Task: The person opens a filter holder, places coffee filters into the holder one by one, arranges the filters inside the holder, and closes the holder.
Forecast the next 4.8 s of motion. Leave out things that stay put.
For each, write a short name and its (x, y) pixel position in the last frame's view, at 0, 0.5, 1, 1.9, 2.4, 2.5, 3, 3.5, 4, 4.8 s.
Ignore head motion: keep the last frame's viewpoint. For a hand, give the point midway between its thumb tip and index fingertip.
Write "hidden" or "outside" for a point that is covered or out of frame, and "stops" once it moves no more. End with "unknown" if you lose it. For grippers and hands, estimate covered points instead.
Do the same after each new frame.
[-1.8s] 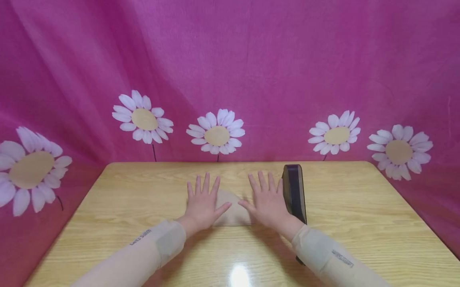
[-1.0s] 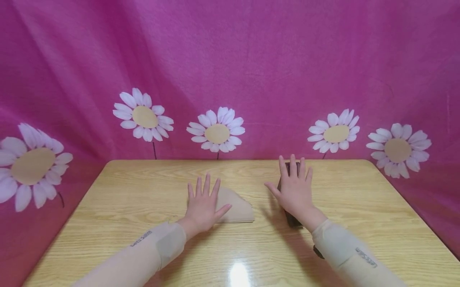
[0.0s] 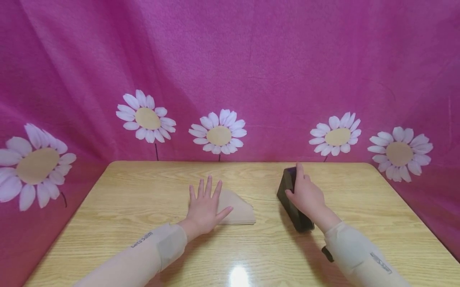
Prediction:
black filter holder with translucent lid: (293, 203) (293, 209) (287, 222) (249, 234) (245, 225) (244, 224) (247, 214) (247, 211) (246, 214) (244, 217)
right hand: (293, 176) (291, 186) (283, 211) (248, 226) (243, 215) (243, 213) (247, 202) (246, 198) (245, 202) (235, 199)

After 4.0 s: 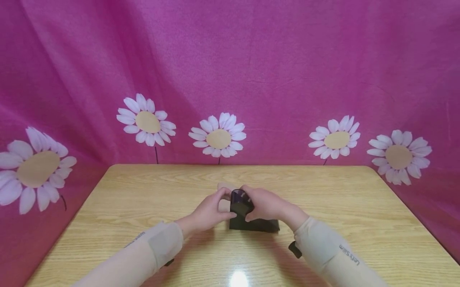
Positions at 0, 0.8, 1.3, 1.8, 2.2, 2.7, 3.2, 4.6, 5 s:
black filter holder with translucent lid: (246, 217) (244, 219) (242, 219) (239, 219) (234, 219) (230, 218) (227, 218) (221, 217) (220, 216)
left hand: (239, 204) (236, 206) (233, 207) (229, 208) (225, 209) (221, 208) (217, 208) (211, 205) (208, 209)
right hand: (245, 205) (235, 201) (237, 200) (239, 198) (242, 196) (246, 194) (250, 192) (258, 194) (260, 195)

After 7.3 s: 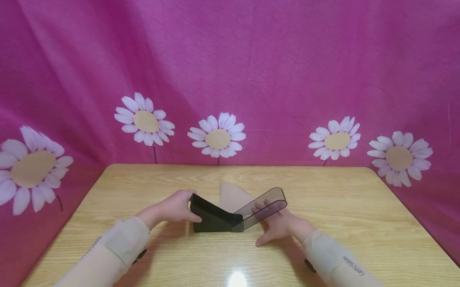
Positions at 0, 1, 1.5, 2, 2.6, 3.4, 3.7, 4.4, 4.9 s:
brown paper coffee filter: (237, 199) (267, 197) (281, 201) (286, 208) (286, 211) (301, 197) (307, 184) (293, 160) (259, 166)
right hand: (257, 222) (282, 218) (299, 223) (304, 226) (294, 204) (309, 195) (315, 183) (305, 162) (274, 166)

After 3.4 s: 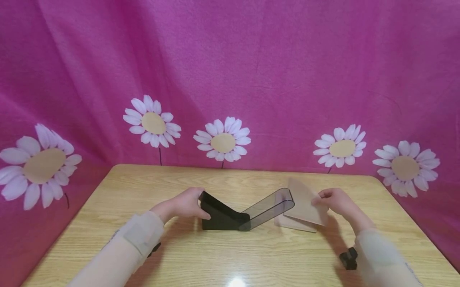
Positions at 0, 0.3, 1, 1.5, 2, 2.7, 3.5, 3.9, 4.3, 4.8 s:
brown paper coffee filter: (305, 203) (311, 190) (298, 166) (264, 170) (243, 185) (233, 198) (225, 204) (223, 205) (223, 205) (227, 207)
right hand: (313, 201) (319, 189) (310, 168) (279, 170) (257, 182) (247, 192) (239, 200) (239, 202) (240, 205) (262, 177)

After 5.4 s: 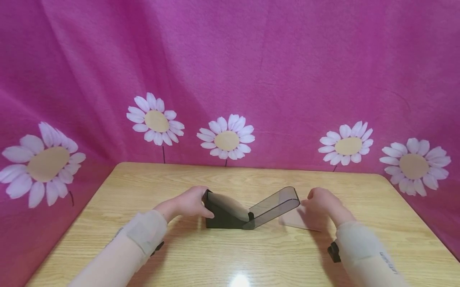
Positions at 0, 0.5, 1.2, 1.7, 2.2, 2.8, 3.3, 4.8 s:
brown paper coffee filter: (299, 217) (299, 216) (305, 205) (314, 198) (322, 182) (312, 163) (287, 163) (238, 195)
right hand: (304, 200) (304, 207) (313, 201) (323, 193) (332, 175) (324, 160) (303, 160) (251, 185)

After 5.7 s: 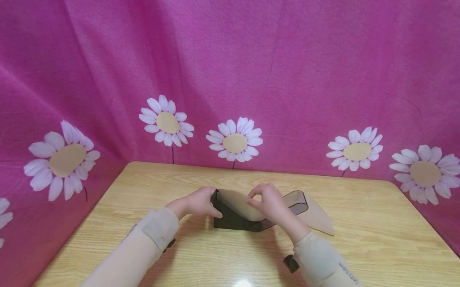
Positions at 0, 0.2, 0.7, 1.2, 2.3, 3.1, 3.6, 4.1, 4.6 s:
brown paper coffee filter: (315, 216) (315, 216) (315, 216) (315, 216) (313, 212) (319, 199) (323, 187) (320, 175) (316, 172)
right hand: (249, 199) (247, 201) (253, 199) (307, 171) (319, 210) (326, 195) (330, 183) (331, 173) (326, 169)

